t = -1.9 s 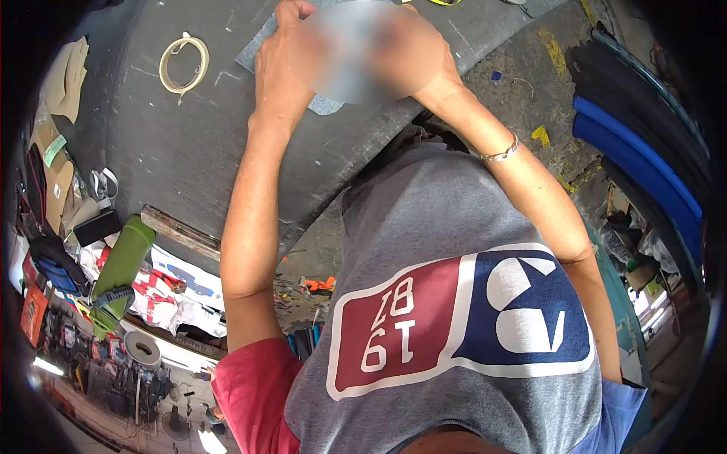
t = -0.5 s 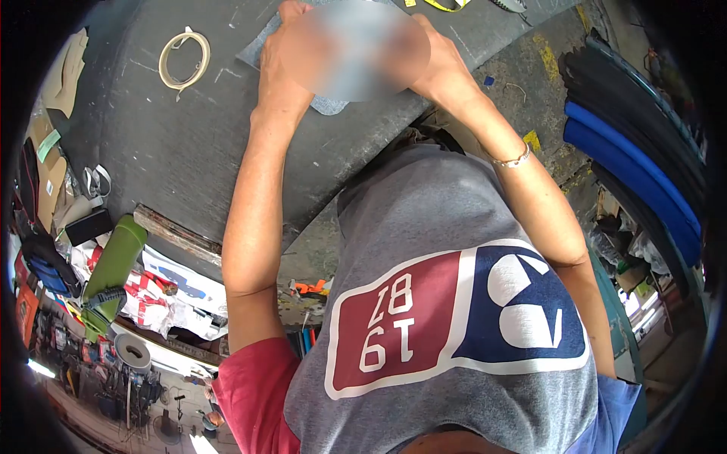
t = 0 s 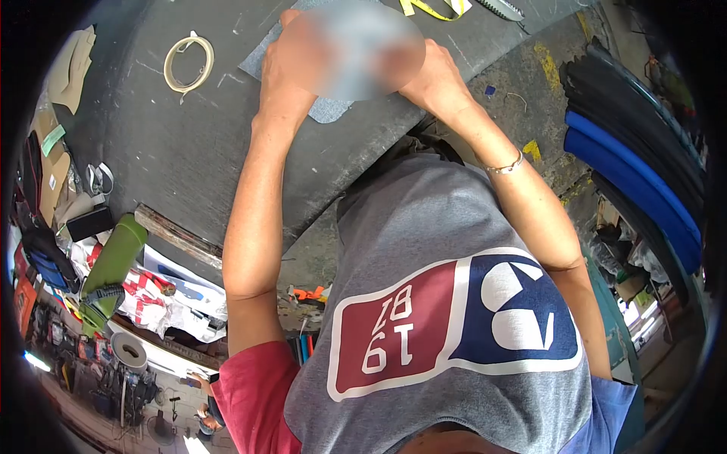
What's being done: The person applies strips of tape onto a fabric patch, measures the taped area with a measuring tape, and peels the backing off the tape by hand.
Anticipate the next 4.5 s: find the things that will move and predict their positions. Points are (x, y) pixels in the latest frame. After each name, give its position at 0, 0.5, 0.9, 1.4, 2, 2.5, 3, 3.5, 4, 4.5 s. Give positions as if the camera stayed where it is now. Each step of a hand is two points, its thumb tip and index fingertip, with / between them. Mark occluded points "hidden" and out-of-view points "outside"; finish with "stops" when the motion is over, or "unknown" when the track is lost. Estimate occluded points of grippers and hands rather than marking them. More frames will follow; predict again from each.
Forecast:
yellow measuring tape: (432, 10) (432, 10) (432, 10) outside outside (409, 6) (394, 8) outside stops
left hand: (338, 44)/(310, 25) (335, 45)/(309, 25) (335, 52)/(318, 36) (349, 57)/(313, 32) (376, 37)/(346, 18) (371, 58)/(372, 49) (336, 61)/(327, 52) (332, 56)/(326, 62) (339, 57)/(317, 62) (337, 56)/(316, 60)
right hand: (375, 65)/(381, 65) (366, 69)/(376, 70) (365, 67)/(375, 68) (428, 3)/outside outside (371, 20)/(367, 9) (379, 20)/(373, 14) (377, 10)/(395, 3) (379, 16)/(397, 9) (380, 15)/(395, 6)

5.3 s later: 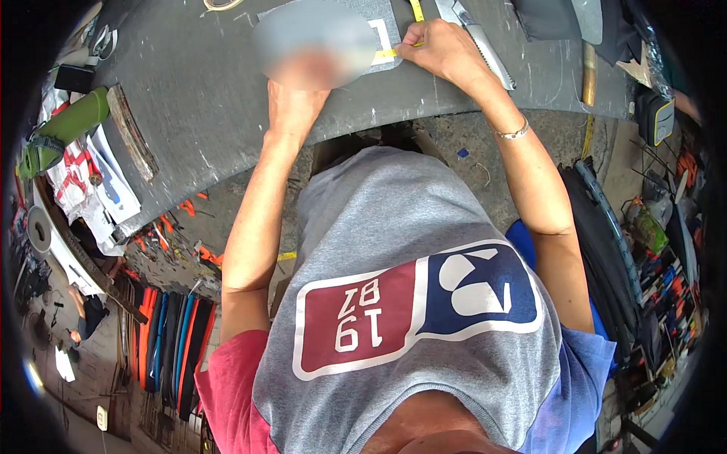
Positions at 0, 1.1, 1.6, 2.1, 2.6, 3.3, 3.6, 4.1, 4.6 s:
grey fabric patch: (329, 37) (341, 39) (327, 34) (327, 35) (327, 41) (301, 55) (282, 67) (299, 66) (300, 59)
yellow measuring tape: (409, 44) (434, 12) (434, 12) (503, 13) hidden hidden hidden hidden hidden
left hand: (337, 66)/(331, 62) (351, 62)/(331, 44) (344, 62)/(339, 34) (319, 3)/outside (295, 10)/(283, 7) (336, 8)/(394, 1) (276, 53)/(286, 52) (309, 25)/(319, 12) (300, 63)/(307, 50)
right hand: (399, 51)/(413, 49) (366, 59)/(369, 52) (367, 61)/(369, 53) (420, 5)/outside (368, 69)/(388, 63) (348, 65)/(356, 60) (313, 88)/(313, 78) (327, 63)/(336, 54) (342, 52)/(357, 32)

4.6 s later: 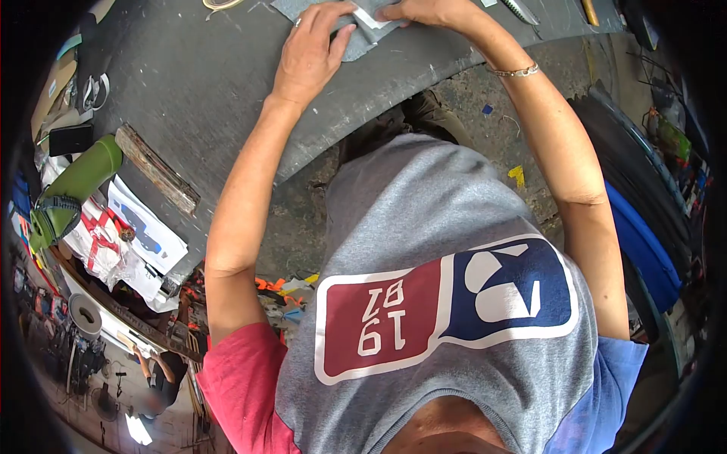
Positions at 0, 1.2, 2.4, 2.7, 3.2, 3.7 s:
grey fabric patch: (350, 23) (352, 23) (351, 34) (360, 38) (340, 53) (334, 54)
left hand: (349, 28)/(353, 14) (342, 39)/(352, 17) (337, 48)/(337, 33) (344, 13)/outside (335, 26)/outside (338, 28)/outside
right hand: (383, 14)/outside (392, 17)/(405, 23) (366, 30)/(379, 29) (368, 33)/(380, 32) (373, 33)/(369, 31) (376, 26)/(372, 23)

